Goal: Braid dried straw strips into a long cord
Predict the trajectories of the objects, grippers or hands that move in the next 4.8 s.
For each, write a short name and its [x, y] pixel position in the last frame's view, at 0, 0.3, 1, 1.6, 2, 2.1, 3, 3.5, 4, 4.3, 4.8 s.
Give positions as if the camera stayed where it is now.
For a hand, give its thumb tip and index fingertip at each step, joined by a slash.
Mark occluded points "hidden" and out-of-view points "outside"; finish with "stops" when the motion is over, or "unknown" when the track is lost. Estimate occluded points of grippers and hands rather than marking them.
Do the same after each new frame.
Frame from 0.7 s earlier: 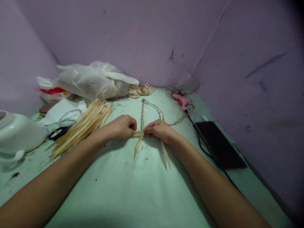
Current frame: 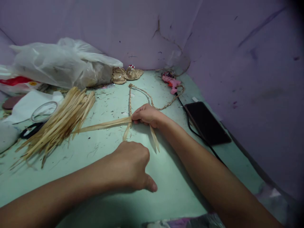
dried straw strip: [104, 125] [104, 125] [114, 128] [121, 122] [124, 120] [125, 120] [117, 131] [111, 153] [135, 151] [143, 150] [150, 145]
left hand: [156, 190]/[137, 174] [158, 192]/[144, 175] [132, 127]/[128, 130] [122, 113]/[123, 115] [125, 117]/[125, 120] [125, 117]/[125, 121] [128, 121]/[124, 126] [128, 121]/[129, 121] [135, 115]/[130, 117] [135, 117]/[130, 121] [128, 121]/[130, 123]

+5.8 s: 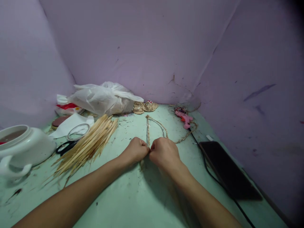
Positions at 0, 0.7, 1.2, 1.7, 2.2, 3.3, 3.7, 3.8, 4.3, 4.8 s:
dried straw strip: hidden hidden [171, 186] [155, 179] [159, 180] [166, 180] [162, 180] [161, 180] [151, 185] [140, 190]
left hand: [145, 152]/[146, 154] [147, 151]/[146, 152] [145, 150]/[146, 155] [143, 153]/[143, 154] [149, 165]/[151, 163] [146, 153]/[145, 155] [145, 152]/[143, 156] [144, 153]/[142, 157] stops

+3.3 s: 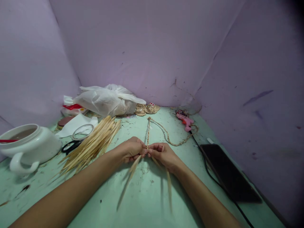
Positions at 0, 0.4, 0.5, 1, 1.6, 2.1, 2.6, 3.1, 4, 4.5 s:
dried straw strip: [169, 181] [164, 181] [163, 181] [154, 185] [143, 190] [141, 192] [144, 208] [143, 195] [146, 186] [144, 186]
left hand: [149, 154]/[147, 156] [148, 153]/[146, 156] [147, 154]/[144, 157] [148, 156]/[145, 157] [148, 155]/[144, 157] [143, 157]/[142, 160] unknown
right hand: [146, 151]/[148, 155] [148, 153]/[147, 155] [149, 153]/[147, 156] [149, 168]/[147, 165] [152, 146]/[149, 151] [147, 153]/[148, 157] [149, 153]/[151, 155] [148, 150]/[150, 154] [148, 152]/[149, 155] [152, 155]/[151, 158]

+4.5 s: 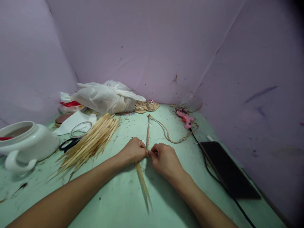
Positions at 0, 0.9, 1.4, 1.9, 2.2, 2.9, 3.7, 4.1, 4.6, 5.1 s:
left hand: [144, 155]/[145, 157] [147, 154]/[146, 155] [143, 153]/[143, 158] [156, 176]/[157, 172] [147, 148]/[148, 150] [146, 157]/[144, 158] [147, 158]/[144, 159] [138, 152]/[137, 157] [112, 131]/[112, 131] [115, 137]/[111, 137]
right hand: [152, 153]/[151, 156] [149, 147]/[147, 150] [147, 151]/[148, 157] [147, 153]/[146, 152] [146, 150]/[148, 155] [151, 164]/[150, 164] [147, 153]/[148, 159] stops

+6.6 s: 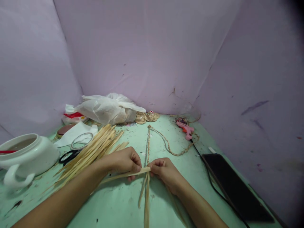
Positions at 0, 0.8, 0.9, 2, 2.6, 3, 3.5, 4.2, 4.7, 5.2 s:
dried straw strip: [121, 176] [124, 198] [124, 198] [126, 193] [127, 200] [125, 199] [126, 192] [123, 189] [125, 195] [156, 209]
left hand: [137, 172]/[139, 176] [146, 169]/[142, 174] [145, 169]/[142, 175] [143, 169]/[144, 168] [142, 171]/[140, 173] [137, 174]/[136, 177] [140, 172]/[141, 177] [139, 173]/[144, 175] [141, 171]/[142, 174] [148, 173]/[147, 175]

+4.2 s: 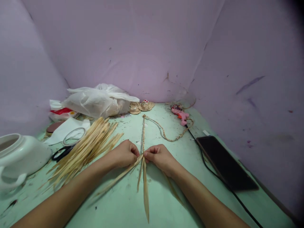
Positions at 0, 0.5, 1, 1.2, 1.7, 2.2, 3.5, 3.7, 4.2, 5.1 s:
dried straw strip: [119, 178] [122, 183] [151, 192] [164, 184] [167, 179] [169, 174] hidden hidden hidden hidden
left hand: [134, 161]/[140, 162] [136, 159]/[137, 162] [143, 160]/[143, 162] [142, 159]/[139, 157] [145, 159]/[146, 159] [145, 158]/[146, 159] [145, 160]/[144, 161] [144, 161]/[141, 159] [143, 160]/[142, 161] [139, 161]/[140, 163]
right hand: [145, 156]/[145, 161] [144, 156]/[144, 162] [144, 156]/[147, 160] [144, 156]/[145, 159] [143, 154]/[146, 160] [147, 158]/[148, 162] [149, 159]/[150, 165] [148, 168]/[147, 169] [146, 157]/[147, 164] [143, 157]/[142, 163]

